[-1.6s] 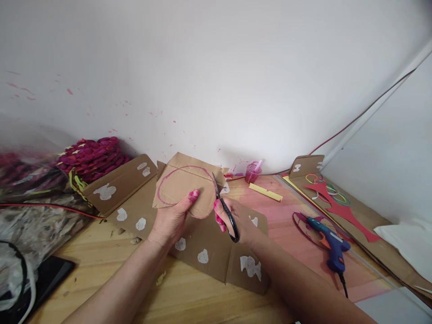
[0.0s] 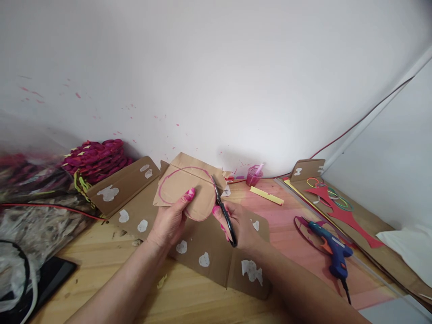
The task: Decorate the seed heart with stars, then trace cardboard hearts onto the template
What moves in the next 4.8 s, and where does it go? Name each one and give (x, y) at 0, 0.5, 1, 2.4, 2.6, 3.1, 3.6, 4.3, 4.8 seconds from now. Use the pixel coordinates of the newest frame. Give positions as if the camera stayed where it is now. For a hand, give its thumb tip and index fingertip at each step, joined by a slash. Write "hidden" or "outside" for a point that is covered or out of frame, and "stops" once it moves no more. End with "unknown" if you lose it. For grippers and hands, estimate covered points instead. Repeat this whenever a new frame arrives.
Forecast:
left hand: (193, 188)/(183, 175) (197, 191)/(187, 175) (197, 192)/(185, 173) (197, 194)/(188, 174) (197, 191)/(188, 172) (202, 193)/(198, 189) (201, 194)/(199, 190) (205, 198)/(203, 194) (206, 198)/(204, 193)

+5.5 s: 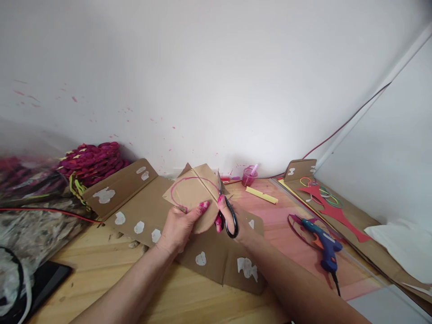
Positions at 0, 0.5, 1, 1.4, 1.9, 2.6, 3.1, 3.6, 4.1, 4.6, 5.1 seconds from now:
cardboard heart with pink outline: (194, 196) (188, 191) (181, 188) (183, 190) stops
black-handled scissors: (227, 203) (238, 194) (221, 206) stops
left hand: (208, 203)/(208, 205) (200, 199)/(197, 194) (191, 192)/(188, 187) (193, 195)/(190, 189) (194, 196)/(192, 190) (195, 196)/(192, 191) stops
right hand: (212, 198)/(219, 220) (228, 186)/(228, 206) (208, 209)/(222, 218) (206, 210)/(216, 221) (208, 207)/(214, 221) (208, 206)/(214, 221) (207, 207)/(214, 221) (208, 207)/(214, 220) (207, 207)/(219, 222) stops

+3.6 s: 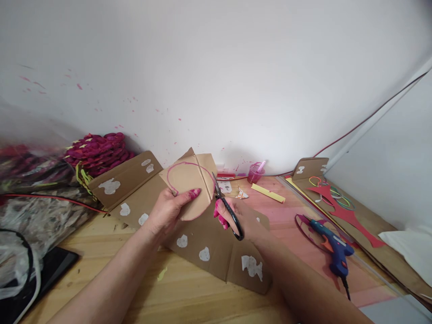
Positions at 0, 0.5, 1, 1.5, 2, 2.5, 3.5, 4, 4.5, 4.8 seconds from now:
left hand: (201, 190)/(197, 187) (201, 191)/(198, 187) (201, 190)/(198, 187) (201, 191)/(197, 188) (201, 191)/(197, 187) (199, 190)/(197, 186) (199, 198)/(199, 196) (198, 197)/(198, 194) (196, 198)/(194, 194) (194, 198)/(193, 195)
right hand: (213, 202)/(218, 217) (213, 203)/(224, 218) (211, 205)/(227, 217) (213, 205)/(227, 219) (213, 206)/(227, 219) (212, 207)/(227, 218) (210, 204)/(224, 218) (213, 203)/(227, 219) stops

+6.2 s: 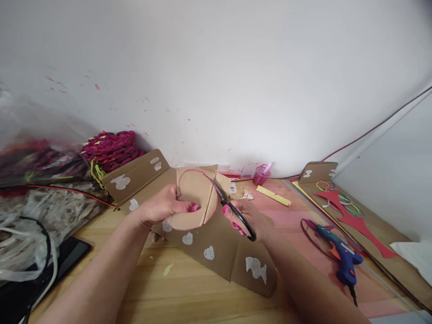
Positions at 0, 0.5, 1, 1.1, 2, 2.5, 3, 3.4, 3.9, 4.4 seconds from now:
cardboard heart with pink outline: (196, 198) (195, 197) (195, 201) (197, 203) (196, 202) (196, 203) (196, 205) (195, 205) stops
left hand: (199, 209)/(199, 207) (200, 207)/(200, 203) (202, 192)/(201, 198) (205, 195)/(204, 200) (201, 194)/(202, 196) (204, 196)/(205, 198) (205, 198)/(206, 200) (203, 199)/(205, 199) stops

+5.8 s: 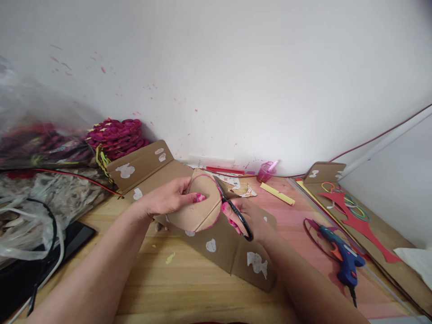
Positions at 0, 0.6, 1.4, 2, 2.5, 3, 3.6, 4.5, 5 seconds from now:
cardboard heart with pink outline: (198, 203) (198, 205) (195, 204) (204, 179) (207, 180) (207, 180) (203, 177) stops
black-handled scissors: (232, 207) (231, 208) (230, 208) (237, 199) (241, 199) stops
left hand: (208, 197)/(209, 197) (208, 199)/(209, 198) (204, 197)/(204, 195) (219, 186)/(210, 180) (221, 187)/(211, 177) (218, 187)/(210, 176) (212, 182)/(204, 171) (217, 183)/(207, 172) (214, 181)/(206, 170)
right hand: (219, 208)/(235, 223) (218, 211)/(233, 222) (217, 211)/(235, 221) (224, 195)/(232, 212) (228, 194)/(237, 214) (229, 195)/(236, 212) (227, 194)/(239, 213) (229, 192)/(235, 208) (229, 193)/(239, 211)

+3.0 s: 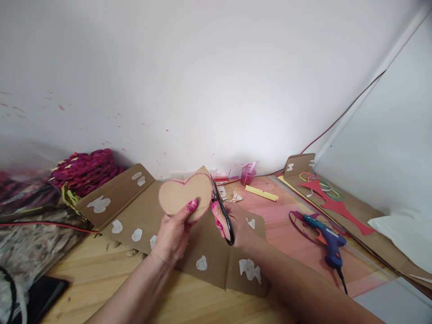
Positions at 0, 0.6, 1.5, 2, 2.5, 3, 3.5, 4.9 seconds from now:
cardboard heart with pink outline: (186, 196) (182, 193) (185, 194) (182, 193) (178, 190) (181, 192) (169, 182) (178, 201)
left hand: (198, 201)/(190, 192) (191, 198)/(183, 187) (194, 198)/(186, 188) (191, 196)/(184, 186) (188, 196)/(181, 185) (189, 197)/(184, 192) (182, 191)/(175, 185) (185, 207)/(181, 194)
right hand: (209, 207)/(220, 222) (207, 207)/(223, 222) (208, 204)/(218, 219) (208, 205)/(222, 221) (211, 198)/(214, 221) (208, 206)/(212, 220) (216, 198)/(211, 217) (206, 210)/(217, 223)

